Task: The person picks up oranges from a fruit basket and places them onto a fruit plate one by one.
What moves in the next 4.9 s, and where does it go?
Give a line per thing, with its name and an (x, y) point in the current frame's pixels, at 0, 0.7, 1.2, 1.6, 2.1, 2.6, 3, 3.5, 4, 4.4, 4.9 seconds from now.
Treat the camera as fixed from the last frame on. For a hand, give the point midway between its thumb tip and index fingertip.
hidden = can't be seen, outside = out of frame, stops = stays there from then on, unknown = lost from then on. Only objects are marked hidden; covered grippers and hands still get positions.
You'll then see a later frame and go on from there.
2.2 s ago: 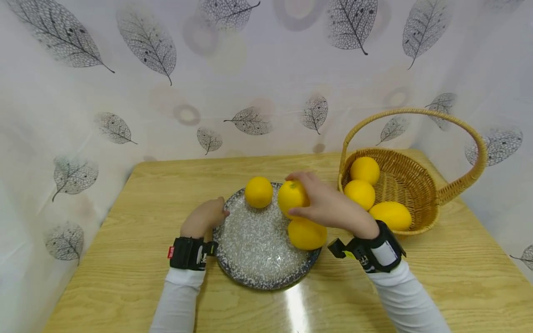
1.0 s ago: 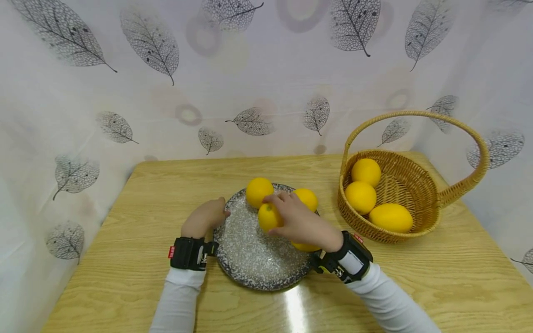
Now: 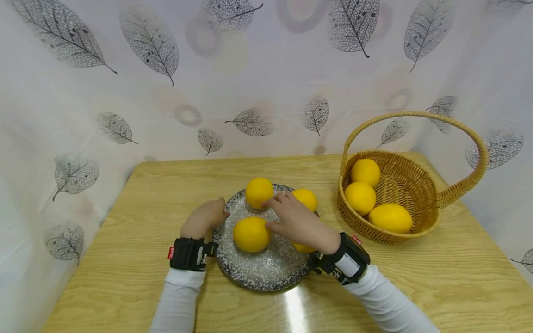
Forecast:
yellow-orange citrus fruit: (252, 235) (248, 231) (259, 224) (266, 219) stops
right hand: (262, 218) (248, 231) (251, 225) (260, 218) (261, 218) (259, 218) (259, 218) (259, 218) (267, 211) (280, 197) (308, 179)

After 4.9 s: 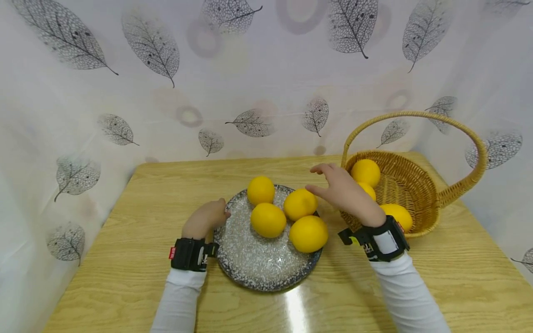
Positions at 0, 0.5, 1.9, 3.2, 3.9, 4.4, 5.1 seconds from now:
right hand: (308, 179) (325, 175) (337, 178) (332, 182) (336, 180) (341, 180) (350, 183)

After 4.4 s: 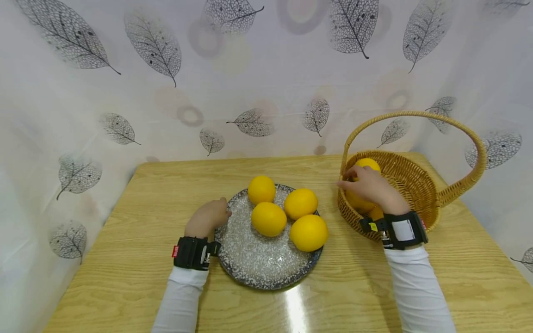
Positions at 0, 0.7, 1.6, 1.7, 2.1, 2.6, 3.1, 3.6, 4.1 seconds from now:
yellow-orange citrus fruit: (358, 199) (358, 199) (359, 198) (359, 198) (360, 198) (361, 189) (345, 170) (305, 175) (301, 174)
right hand: (342, 179) (350, 182) (348, 191) (348, 191) (348, 192) (351, 181) (338, 160) (300, 167) (296, 167)

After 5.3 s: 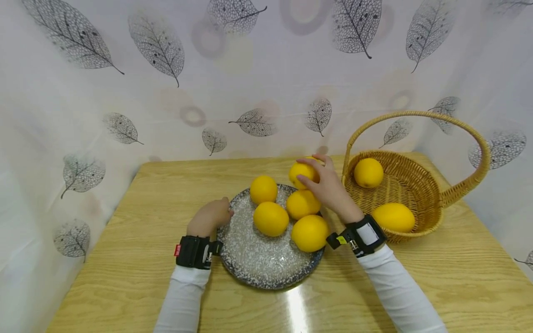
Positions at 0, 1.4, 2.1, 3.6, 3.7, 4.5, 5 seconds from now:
yellow-orange citrus fruit: (304, 175) (298, 189) (291, 195) stops
yellow-orange citrus fruit: (303, 204) (306, 215) stops
large yellow-orange citrus fruit: (310, 233) (305, 248) stops
right hand: (298, 169) (289, 186) (284, 191) (289, 188) (290, 187) (326, 159) (350, 154)

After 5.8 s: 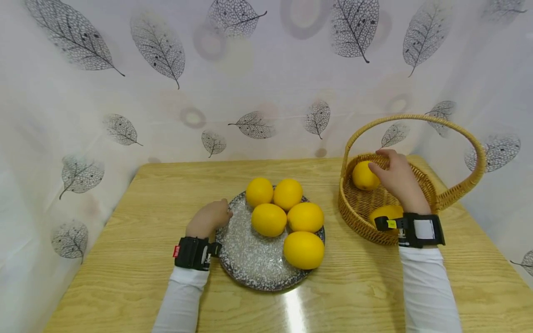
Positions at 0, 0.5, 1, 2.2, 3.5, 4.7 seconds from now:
yellow-orange citrus fruit: (366, 176) (366, 176) (367, 175) (368, 183) (367, 184) (351, 176)
right hand: (375, 156) (371, 166) (370, 167) (369, 173) (362, 174) (346, 167)

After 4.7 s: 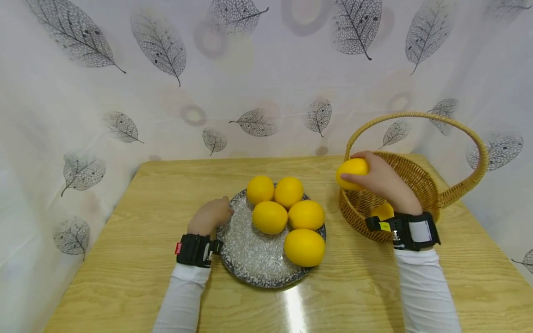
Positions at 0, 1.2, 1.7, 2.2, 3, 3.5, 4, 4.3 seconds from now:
yellow-orange citrus fruit: (353, 174) (337, 171) (324, 176) (315, 181) (309, 188) (298, 194) (289, 196) (286, 196)
right hand: (347, 165) (330, 164) (318, 170) (307, 176) (301, 182) (289, 189) (281, 194) (278, 194)

